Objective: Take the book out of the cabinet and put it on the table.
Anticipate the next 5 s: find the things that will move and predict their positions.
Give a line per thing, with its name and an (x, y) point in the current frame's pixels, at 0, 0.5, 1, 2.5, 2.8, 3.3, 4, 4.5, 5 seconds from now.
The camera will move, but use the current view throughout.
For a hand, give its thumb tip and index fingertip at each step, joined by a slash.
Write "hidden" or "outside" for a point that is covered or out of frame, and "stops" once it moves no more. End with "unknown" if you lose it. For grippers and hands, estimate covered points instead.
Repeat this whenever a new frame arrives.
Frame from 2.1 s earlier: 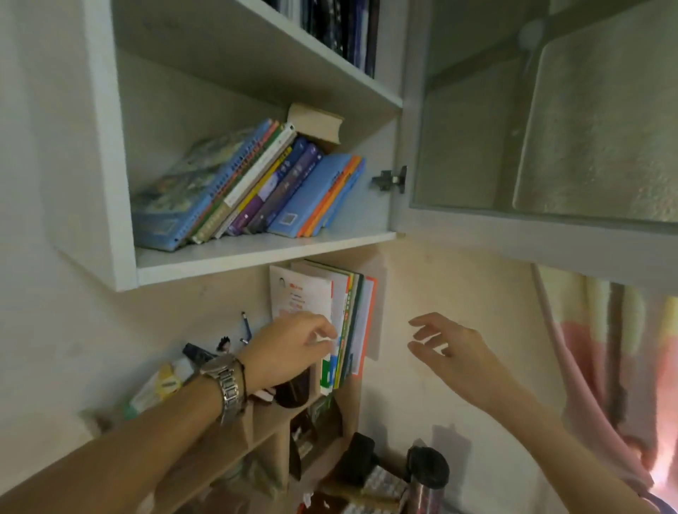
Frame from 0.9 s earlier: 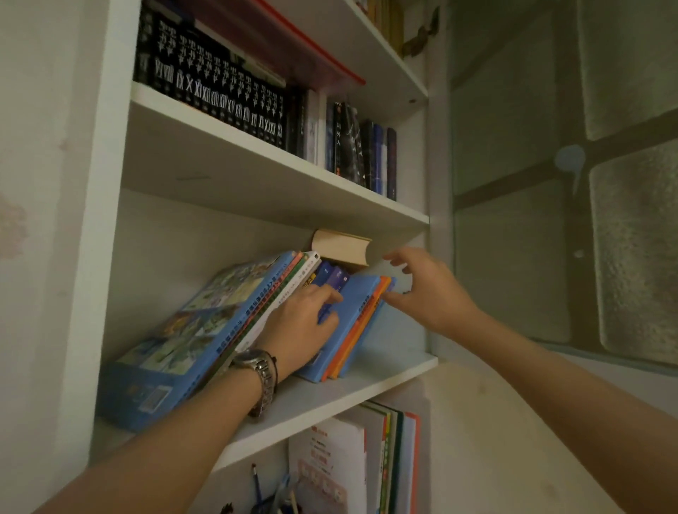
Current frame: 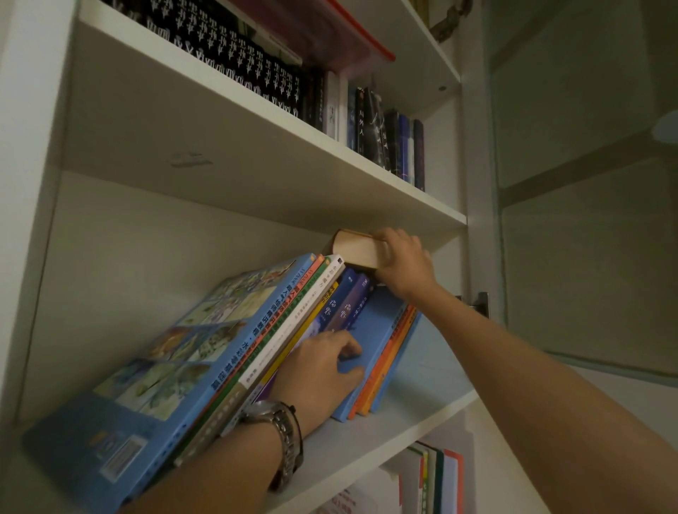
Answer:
thick yellow dictionary: (360, 251) (377, 252) (419, 257) hidden hidden hidden hidden hidden hidden
right hand: (377, 268)/(373, 232) (387, 273)/(391, 232) (439, 277)/(436, 231) unknown

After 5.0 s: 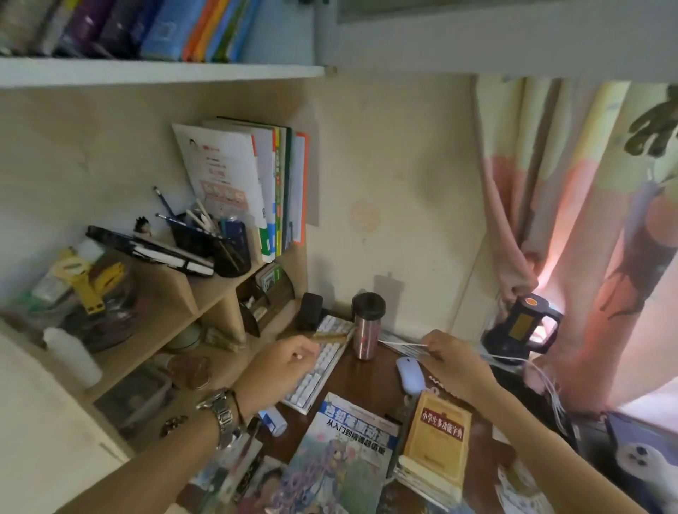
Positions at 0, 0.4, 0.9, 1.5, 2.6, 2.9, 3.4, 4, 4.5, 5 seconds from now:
left hand: (317, 353)/(324, 350) (252, 242)/(262, 237) (133, 31)/(156, 34) outside outside outside outside outside unknown
right hand: (419, 354)/(419, 346) (361, 233)/(359, 218) (240, 43)/(234, 18) outside outside outside outside outside outside outside

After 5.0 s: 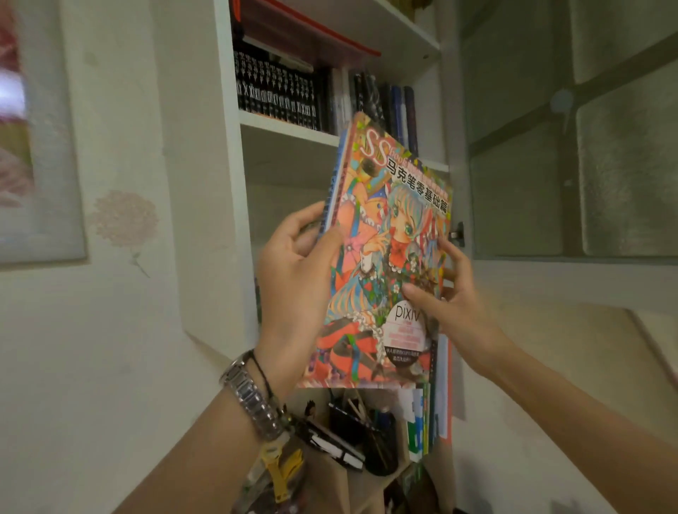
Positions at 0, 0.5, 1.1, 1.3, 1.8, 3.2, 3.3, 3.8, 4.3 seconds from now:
pair of colorful orange and blue art books: (381, 260) (482, 461) outside outside outside outside stops
green and white line-art book: (337, 232) (337, 232) (337, 232) (337, 232) (337, 232) (337, 232) (337, 232) (337, 232) (294, 253)
left hand: (347, 221)/(333, 204) (431, 394)/(425, 374) outside outside outside outside (431, 500)/(429, 493) (375, 342)/(376, 344) (336, 256)/(331, 237)
right hand: (408, 291)/(434, 240) (505, 479)/(532, 415) outside outside outside outside outside (428, 358)/(423, 348) (389, 280)/(384, 272)

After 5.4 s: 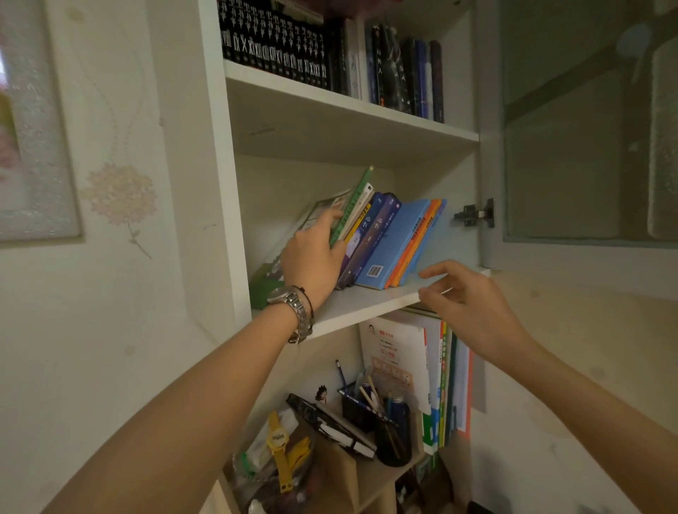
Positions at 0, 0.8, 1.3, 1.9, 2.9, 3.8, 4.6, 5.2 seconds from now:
green and white line-art book: (318, 228) (327, 182) (420, 253) outside outside outside outside hidden
left hand: (342, 230)/(342, 208) (305, 195)/(289, 139) (361, 246)/(341, 189) (485, 511)/(477, 456) outside outside (449, 477)/(449, 465) (393, 297)/(397, 284)
right hand: (422, 286)/(417, 274) (392, 277)/(411, 237) (472, 267)/(496, 222) outside outside outside outside/(552, 497) (460, 319)/(454, 301)

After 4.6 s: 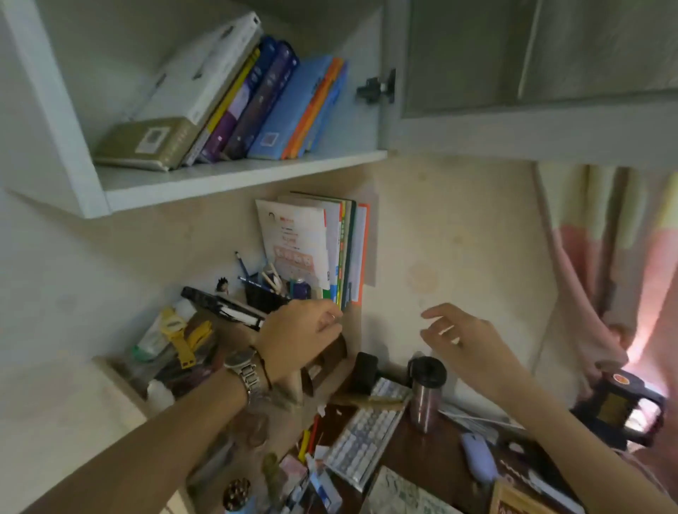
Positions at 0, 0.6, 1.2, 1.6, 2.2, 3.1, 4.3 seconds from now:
white and gold watercolor book with purple flowers: (185, 98) (185, 98) (192, 62) (180, 88) (188, 88) outside (380, 206)
left hand: (342, 320)/(342, 312) (287, 142)/(291, 131) (223, 71)/(212, 38) (213, 107)/(209, 74) (204, 101)/(206, 69) outside (325, 188)/(317, 148)
right hand: (424, 329)/(418, 317) (357, 166)/(352, 151) (303, 82)/(300, 61) (294, 85)/(290, 64) (300, 111)/(295, 92) (275, 95)/(275, 70) (393, 233)/(439, 191)

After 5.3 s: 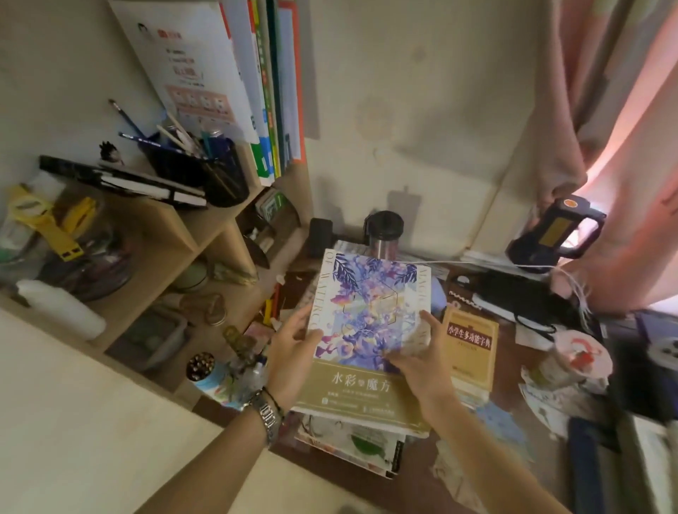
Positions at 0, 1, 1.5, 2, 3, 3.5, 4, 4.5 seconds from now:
white and gold watercolor book with purple flowers: (368, 339) (367, 390) (366, 389) (366, 389) hidden hidden hidden hidden
left hand: (320, 330)/(319, 304) (326, 383)/(327, 360) (326, 375)/(329, 354) (331, 368)/(330, 352) (202, 54)/(204, 50) outside outside outside
right hand: (380, 352)/(414, 312) (385, 416)/(406, 384) (390, 415)/(409, 383) (408, 408)/(410, 389) (328, 59)/(333, 40) outside outside outside

